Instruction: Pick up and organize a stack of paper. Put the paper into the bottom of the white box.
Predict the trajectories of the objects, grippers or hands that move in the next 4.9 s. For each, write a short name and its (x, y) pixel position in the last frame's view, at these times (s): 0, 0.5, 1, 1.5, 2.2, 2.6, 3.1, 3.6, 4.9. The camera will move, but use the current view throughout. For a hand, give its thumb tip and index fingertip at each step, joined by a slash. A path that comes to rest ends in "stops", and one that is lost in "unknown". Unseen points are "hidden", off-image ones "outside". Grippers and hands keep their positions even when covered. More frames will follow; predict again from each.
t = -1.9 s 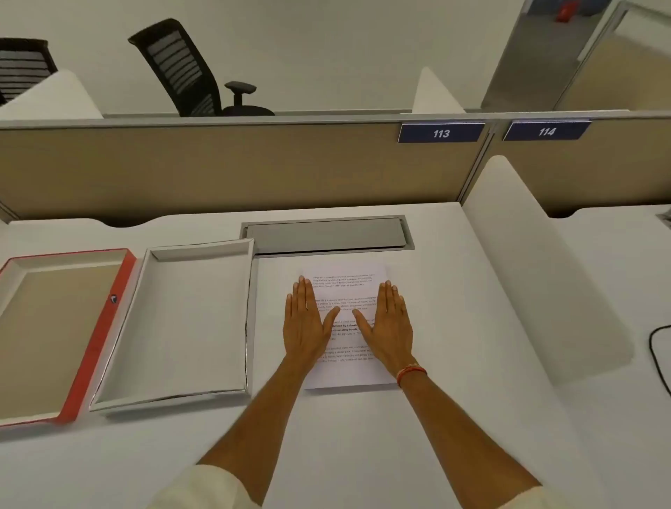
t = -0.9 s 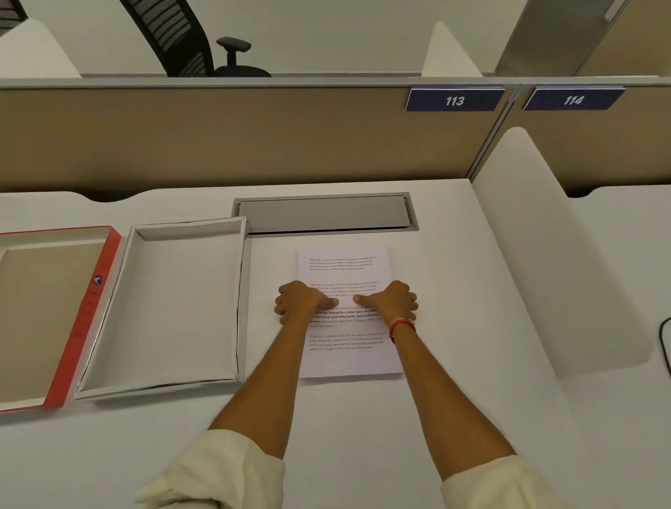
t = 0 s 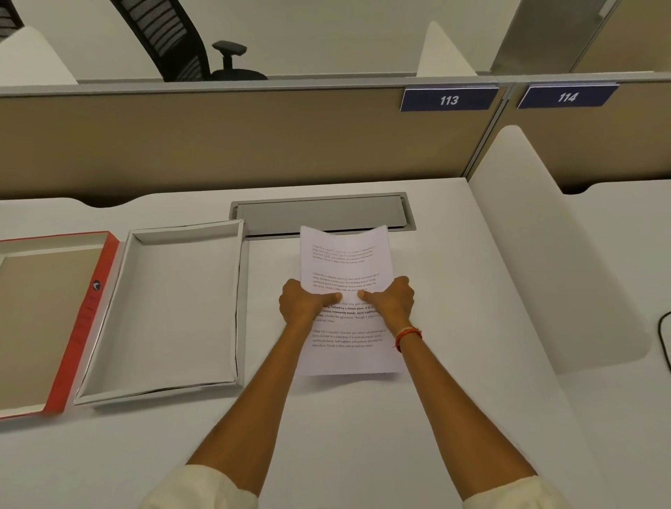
stack of printed paper: (349, 298) (367, 261) (368, 271) (366, 275) (364, 266) (361, 257) (350, 268) (293, 278) (162, 296)
left hand: (340, 290)/(309, 287) (354, 256)/(320, 244) (355, 270)/(322, 252) (351, 272)/(311, 247) (351, 266)/(315, 248) (351, 253)/(319, 241) (338, 256)/(308, 244) (281, 266)/(255, 258) (155, 291)/(143, 282)
right hand: (360, 289)/(389, 284) (380, 256)/(416, 246) (380, 270)/(418, 258) (374, 276)/(425, 254) (375, 268)/(415, 259) (369, 255)/(405, 250) (361, 258)/(395, 250) (302, 268)/(336, 256) (172, 291)/(205, 275)

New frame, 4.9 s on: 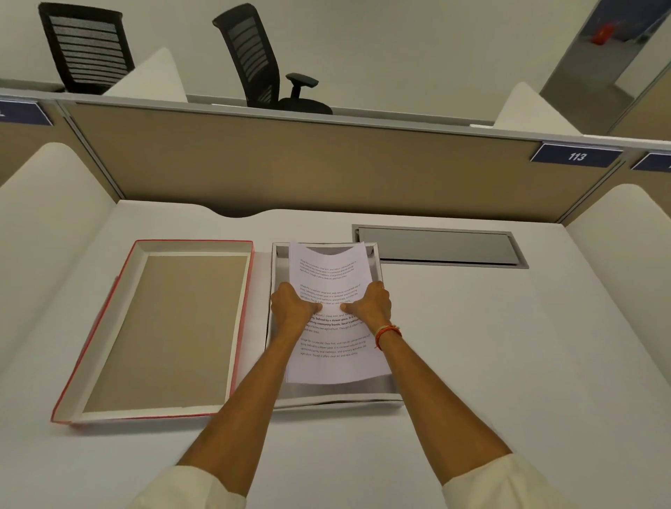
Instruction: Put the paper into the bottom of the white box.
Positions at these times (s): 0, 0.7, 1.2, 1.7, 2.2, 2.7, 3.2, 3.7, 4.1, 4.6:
left hand: (322, 304)/(306, 295) (320, 306)/(303, 298) (319, 308)/(298, 298) (320, 311)/(298, 299) (320, 311)/(291, 300) (313, 310)/(291, 310) (314, 315)/(292, 308) (326, 316)/(303, 307) (353, 360)/(343, 354) (351, 352)/(338, 347)
right hand: (338, 306)/(362, 294) (343, 306)/(356, 300) (348, 307)/(358, 305) (352, 313)/(359, 309) (358, 318)/(364, 311) (357, 319)/(371, 310) (356, 319)/(370, 309) (355, 306)/(366, 296) (346, 267)/(351, 248) (345, 259)/(334, 250)

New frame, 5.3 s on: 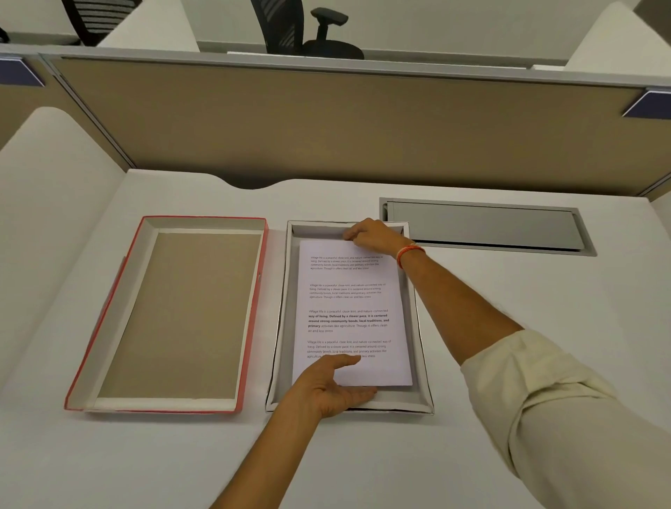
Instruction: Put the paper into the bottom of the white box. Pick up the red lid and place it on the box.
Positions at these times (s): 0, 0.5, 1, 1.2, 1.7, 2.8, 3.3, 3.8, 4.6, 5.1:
red box lid: (183, 309) (183, 309) (183, 309) (183, 309) (183, 309) (183, 314) (162, 305) (180, 307) (223, 279) (305, 290)
left hand: (367, 368)/(353, 356) (366, 370)/(353, 362) (366, 367)/(354, 357) (364, 368)/(354, 357) (292, 320)/(295, 314) (92, 348)/(92, 331) (48, 332)/(54, 302) (101, 305)/(96, 297) (184, 288)/(199, 295) (225, 286)/(245, 280)
right hand: (357, 238)/(346, 242) (357, 237)/(346, 243) (356, 239)/(346, 244) (361, 239)/(348, 242) (309, 258)/(316, 235) (236, 343)/(238, 317) (169, 316)/(188, 301) (99, 266)/(111, 272) (224, 244)/(225, 239) (393, 254)/(370, 268)

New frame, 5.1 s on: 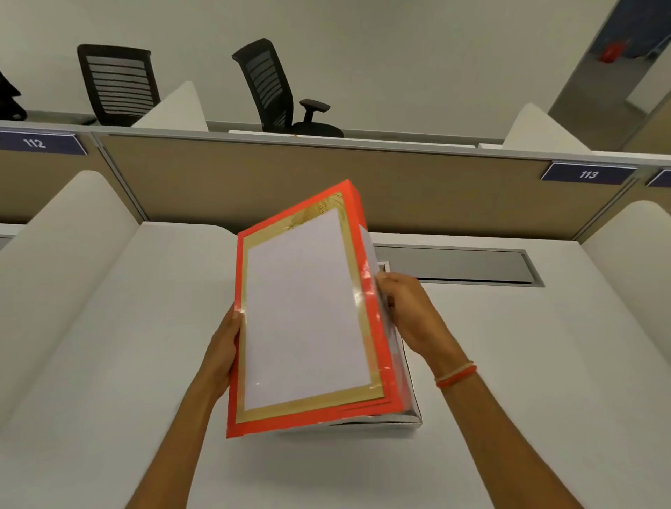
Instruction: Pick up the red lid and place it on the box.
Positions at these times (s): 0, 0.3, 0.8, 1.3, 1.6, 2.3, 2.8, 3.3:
red box lid: (306, 313) (339, 333) (347, 341) stops
left hand: (241, 307)/(255, 306) (278, 317)/(271, 303) (289, 324)/(277, 307) (289, 322)/(276, 306) (293, 321)/(274, 306) (329, 330)/(309, 304) (328, 333)/(309, 307) (333, 327)/(314, 300)
right hand: (378, 273)/(361, 284) (404, 305)/(408, 301) (406, 321)/(411, 313) (401, 319)/(404, 312) (396, 321)/(411, 311) (362, 333)/(382, 304) (360, 335)/(381, 306) (368, 332)/(387, 304)

